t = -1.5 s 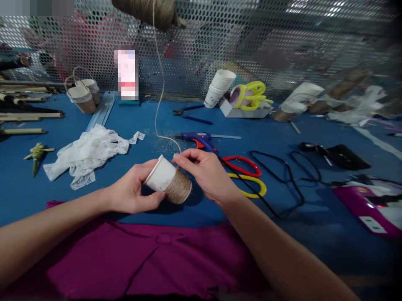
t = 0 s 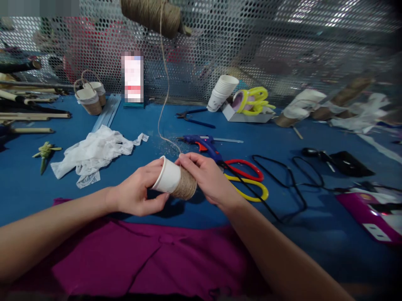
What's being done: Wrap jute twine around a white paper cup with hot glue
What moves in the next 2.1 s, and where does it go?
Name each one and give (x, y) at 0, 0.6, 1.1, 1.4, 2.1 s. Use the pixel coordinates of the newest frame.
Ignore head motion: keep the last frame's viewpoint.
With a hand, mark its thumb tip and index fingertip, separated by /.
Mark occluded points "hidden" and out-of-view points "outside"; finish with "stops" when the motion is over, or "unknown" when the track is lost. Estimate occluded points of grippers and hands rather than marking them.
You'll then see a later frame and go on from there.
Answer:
white paper cup wrapped in twine: (175, 179) (170, 165) (167, 167) (167, 169) (162, 162)
blue hot glue gun: (203, 143) (203, 143) (203, 143) (204, 142) (227, 139)
jute twine strand: (160, 134) (161, 125) (152, 124) (156, 123) (151, 118)
left hand: (167, 194)/(171, 195) (165, 171)/(169, 162) (167, 174)/(167, 165) (168, 176)/(169, 168) (163, 172)/(165, 165)
right hand: (179, 154)/(176, 165) (172, 173)/(174, 154) (179, 164)/(182, 146) (206, 146)/(212, 146) (208, 148)/(210, 148)

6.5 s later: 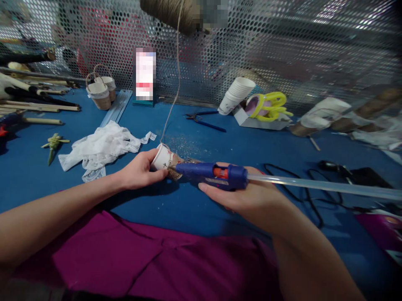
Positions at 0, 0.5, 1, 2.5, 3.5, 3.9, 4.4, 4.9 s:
blue hot glue gun: hidden hidden (219, 168) (221, 167) (219, 171) (220, 163) (216, 162) (226, 137)

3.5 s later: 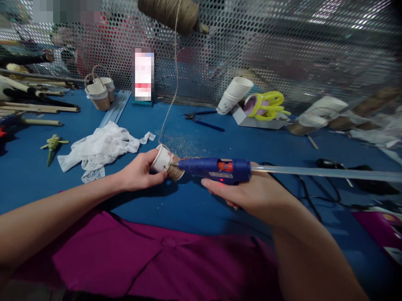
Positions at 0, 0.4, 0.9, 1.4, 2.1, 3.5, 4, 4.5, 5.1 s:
white paper cup wrapped in twine: (167, 162) (167, 163) (168, 163) (168, 163) (180, 182) stops
blue hot glue gun: (217, 170) (218, 162) (215, 161) (224, 137) (227, 147) stops
jute twine strand: (164, 122) (164, 122) (164, 122) (163, 121) (167, 127) (188, 126) (183, 128) (179, 128) (178, 128)
left hand: (167, 175)/(174, 161) (165, 175)/(172, 166) (166, 175)/(172, 166) (166, 174)/(171, 164) (173, 196)/(181, 198) (174, 199)/(179, 190) stops
right hand: (200, 179)/(216, 191) (201, 172)/(215, 187) (201, 171)/(213, 184) (219, 143)/(220, 148) (186, 148)/(171, 162) (189, 155)/(188, 159) (185, 159)/(185, 166) (180, 161)/(181, 168) (179, 161)/(180, 169)

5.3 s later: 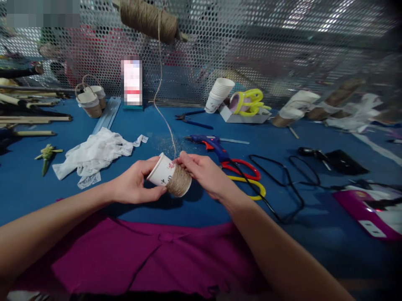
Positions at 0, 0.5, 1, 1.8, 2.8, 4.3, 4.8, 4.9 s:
white paper cup wrapped in twine: (170, 176) (168, 154) (160, 154) (165, 161) stops
jute twine strand: (168, 126) (169, 115) (163, 113) (177, 123) (172, 124) (168, 117) stops
left hand: (166, 188)/(170, 181) (166, 167)/(156, 137) (173, 170)/(174, 154) (169, 172)/(179, 161) (172, 172)/(176, 159) (170, 174)/(171, 158) stops
right hand: (178, 153)/(172, 166) (175, 159)/(173, 150) (169, 161)/(168, 152) (179, 154)/(182, 160) (176, 161)/(179, 159) (217, 156)/(226, 158) (221, 148)/(225, 142) (224, 148)/(225, 145)

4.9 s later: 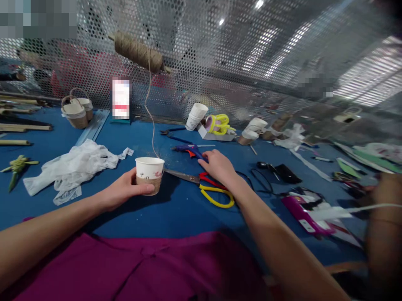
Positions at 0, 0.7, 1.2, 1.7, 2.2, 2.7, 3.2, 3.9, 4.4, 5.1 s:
white paper cup wrapped in twine: (150, 175) (144, 169) (147, 167) (145, 164) (146, 168) stops
scissors with red and yellow handles: (201, 181) (196, 177) (199, 167) (190, 178) (187, 181) (187, 184) (187, 186) (188, 182) (187, 185) (188, 186)
left hand: (154, 186)/(154, 172) (151, 178)/(151, 166) (144, 170)/(153, 172) (145, 166)/(151, 167) (148, 171)/(150, 170) (148, 170)/(150, 170) (148, 170)/(150, 169) (149, 170)/(150, 168) (151, 175)/(149, 171) (148, 170)/(148, 168)
right hand: (200, 162)/(202, 159) (201, 187)/(195, 169) (194, 178)/(186, 160) (178, 194)/(183, 171) (175, 194)/(183, 178) (176, 193)/(180, 179) (175, 194)/(181, 183) (175, 200)/(182, 179) (174, 196)/(181, 181) (176, 192)/(181, 184)

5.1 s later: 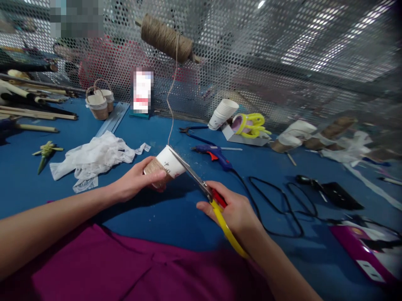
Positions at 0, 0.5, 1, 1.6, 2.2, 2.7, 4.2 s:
jute twine strand: (172, 124) (172, 126) (169, 126) (169, 124) (169, 126) (166, 126) (164, 128)
left hand: (166, 170)/(166, 167) (169, 170)/(169, 173) (168, 170)/(166, 170) (163, 163)/(165, 167) (166, 171)/(166, 165) (166, 168)/(163, 163) (166, 167)/(168, 171)

